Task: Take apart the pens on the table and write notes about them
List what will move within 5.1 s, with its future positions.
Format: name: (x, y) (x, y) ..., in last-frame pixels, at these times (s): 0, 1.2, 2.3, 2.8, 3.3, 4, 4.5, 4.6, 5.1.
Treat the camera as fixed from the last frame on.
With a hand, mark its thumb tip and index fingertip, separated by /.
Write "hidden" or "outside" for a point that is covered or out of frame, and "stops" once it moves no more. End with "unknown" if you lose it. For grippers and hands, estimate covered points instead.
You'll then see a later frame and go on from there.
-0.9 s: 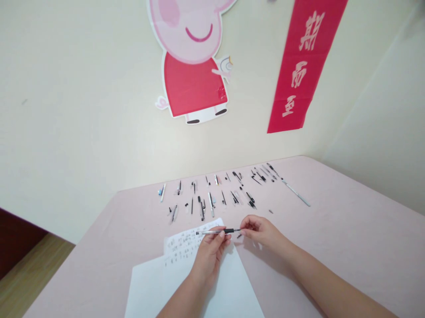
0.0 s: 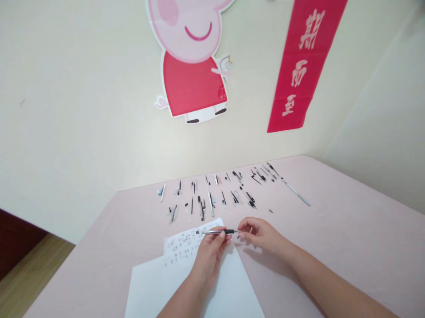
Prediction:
small pen tip cone: (271, 211) (254, 212) (240, 232) (239, 232) (238, 231) (240, 231) stops
right hand: (239, 234)/(239, 232) (257, 215)/(255, 216) (242, 234)/(241, 235) (241, 233)/(240, 234) (240, 231)/(239, 236) (240, 233)/(240, 234) (240, 236)/(241, 234) stops

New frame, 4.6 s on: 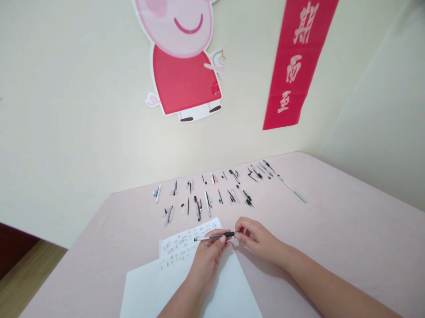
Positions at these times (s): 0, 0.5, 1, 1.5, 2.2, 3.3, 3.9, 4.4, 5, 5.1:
clear pen with black grip: (214, 237) (214, 237) (215, 238) (216, 238) (215, 239) (256, 217) (249, 228) (247, 223) (229, 223) (223, 225)
left hand: (225, 237)/(225, 232) (225, 237)/(225, 232) (227, 238)/(227, 235) (229, 239)/(229, 236) (227, 237)/(226, 234) (239, 271)/(253, 264) (240, 275)/(256, 281) (237, 312)/(253, 302) (209, 289)/(221, 267) (211, 289)/(223, 267)
right hand: (236, 235)/(238, 237) (237, 237)/(237, 236) (236, 237)/(239, 240) (237, 240)/(241, 243) (237, 234)/(233, 234) (237, 223)/(237, 226) (232, 228)/(228, 229) (232, 227)/(229, 233) (211, 234)/(212, 235) (207, 238)/(207, 237)

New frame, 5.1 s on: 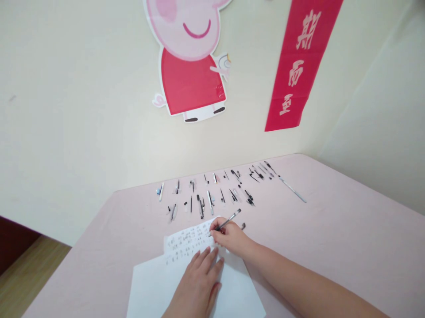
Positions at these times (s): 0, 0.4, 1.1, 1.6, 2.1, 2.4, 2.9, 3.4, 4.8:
clear pen with black grip: (226, 222) (224, 228) (223, 231) (222, 231) (223, 231) (222, 231) (222, 230) (225, 228) (255, 222)
right hand: (212, 234)/(211, 233) (212, 241)/(210, 241) (214, 241)/(213, 243) (214, 241)/(212, 244) (214, 241)/(212, 244) (214, 242)/(212, 244) (215, 242)/(213, 244) (216, 239)/(214, 241) (237, 214)/(233, 214)

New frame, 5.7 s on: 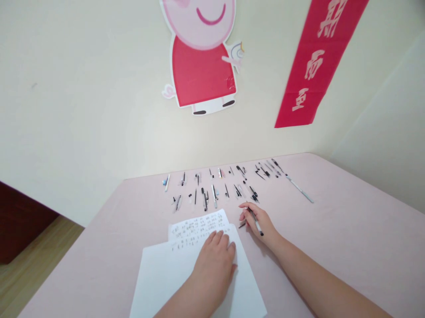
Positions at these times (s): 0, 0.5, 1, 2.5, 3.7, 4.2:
clear pen with black grip: (256, 221) (254, 221) (253, 222) (262, 211) (248, 214) (245, 214)
clear pen cap with black clip: (242, 225) (242, 225) (242, 225) (231, 224) (225, 227) (224, 226)
left hand: (233, 266)/(237, 249) (250, 256)/(256, 260) (241, 232)/(242, 235) (229, 224)/(226, 222) (232, 226)/(228, 223) (230, 226)/(229, 225)
right hand: (242, 209)/(240, 208) (242, 213)/(241, 211) (241, 213)/(239, 213) (249, 205)/(241, 208) (239, 215)/(242, 219) (242, 211)/(238, 216)

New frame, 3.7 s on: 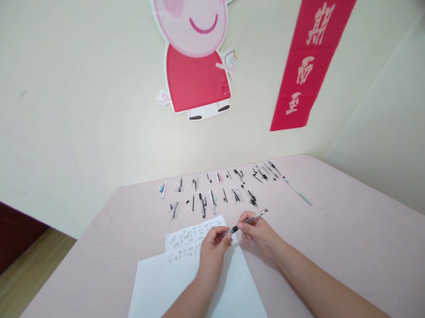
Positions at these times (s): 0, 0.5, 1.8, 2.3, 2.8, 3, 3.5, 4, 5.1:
clear pen with black grip: (247, 221) (244, 221) (243, 222) (237, 217) (236, 220) (236, 221) (257, 197) (291, 195) (289, 193)
clear pen cap with black clip: (224, 235) (223, 235) (223, 234) (218, 229) (217, 229) (217, 227) (243, 185) (282, 185) (280, 182)
left hand: (232, 234)/(228, 230) (230, 234)/(229, 233) (228, 234)/(229, 233) (222, 229)/(221, 227) (220, 228)/(221, 228) (221, 228)/(220, 225) (242, 251)/(248, 249) (251, 271)/(259, 269) (250, 270)/(258, 269)
right hand: (238, 222)/(242, 226) (241, 217)/(238, 223) (241, 219)/(235, 224) (253, 207)/(251, 198) (245, 218)/(239, 216) (243, 220)/(239, 220) (262, 201)/(261, 201) (294, 198)/(295, 201) (300, 200)/(299, 202)

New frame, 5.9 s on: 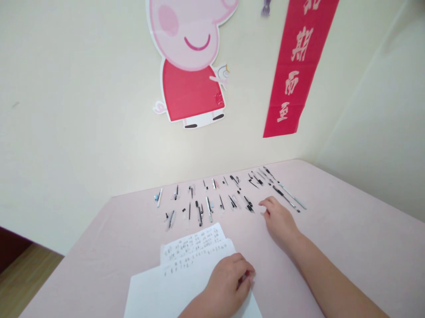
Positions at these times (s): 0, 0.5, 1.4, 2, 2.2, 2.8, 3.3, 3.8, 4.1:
bunch of black and clear pen parts: (248, 203) (248, 203) (248, 203) (248, 203) (248, 203) (245, 197) (248, 203) (250, 216) (249, 214)
right hand: (268, 211)/(260, 206) (242, 244)/(231, 246) (241, 239)/(231, 240) (244, 219)/(238, 220) (254, 205)/(248, 205) (245, 202)/(243, 194) (252, 209)/(249, 206) (256, 224)/(253, 222) (252, 220)/(252, 218)

